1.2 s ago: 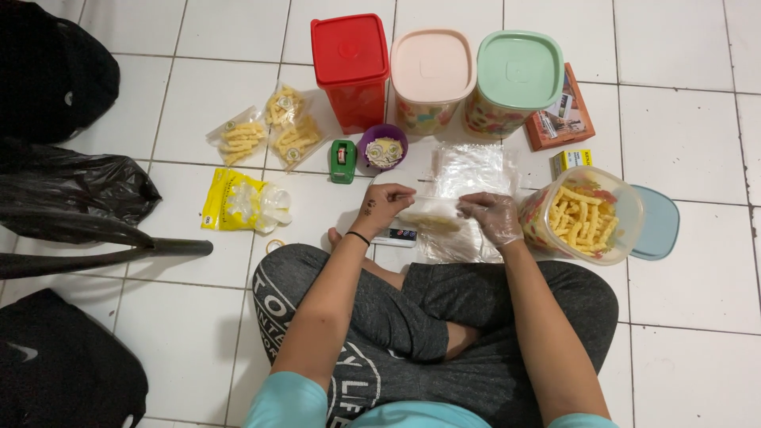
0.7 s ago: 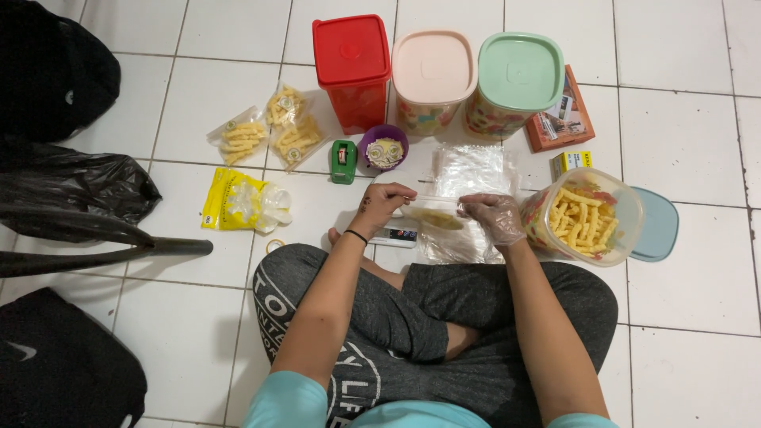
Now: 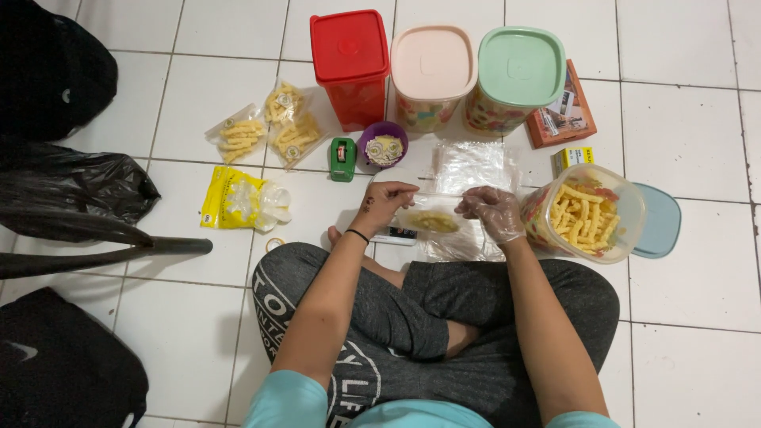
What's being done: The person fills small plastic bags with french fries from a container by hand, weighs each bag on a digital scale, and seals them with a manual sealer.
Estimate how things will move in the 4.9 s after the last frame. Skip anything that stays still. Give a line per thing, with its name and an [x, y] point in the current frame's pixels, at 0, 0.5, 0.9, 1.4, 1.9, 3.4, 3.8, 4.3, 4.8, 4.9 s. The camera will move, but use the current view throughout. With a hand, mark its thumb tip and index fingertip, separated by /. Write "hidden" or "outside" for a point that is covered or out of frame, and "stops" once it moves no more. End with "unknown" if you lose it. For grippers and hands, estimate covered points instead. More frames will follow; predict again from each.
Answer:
left hand: [410, 196]/[416, 189] [409, 197]/[412, 184] [408, 198]/[413, 190] [405, 194]/[414, 190] [407, 194]/[414, 190] [405, 212]/[410, 207] stops
right hand: [464, 201]/[465, 193] [460, 206]/[463, 190] [461, 207]/[462, 193] [457, 205]/[460, 187] [459, 197]/[459, 191] [453, 214]/[456, 204] [449, 216]/[454, 203] [449, 212]/[453, 205] stops

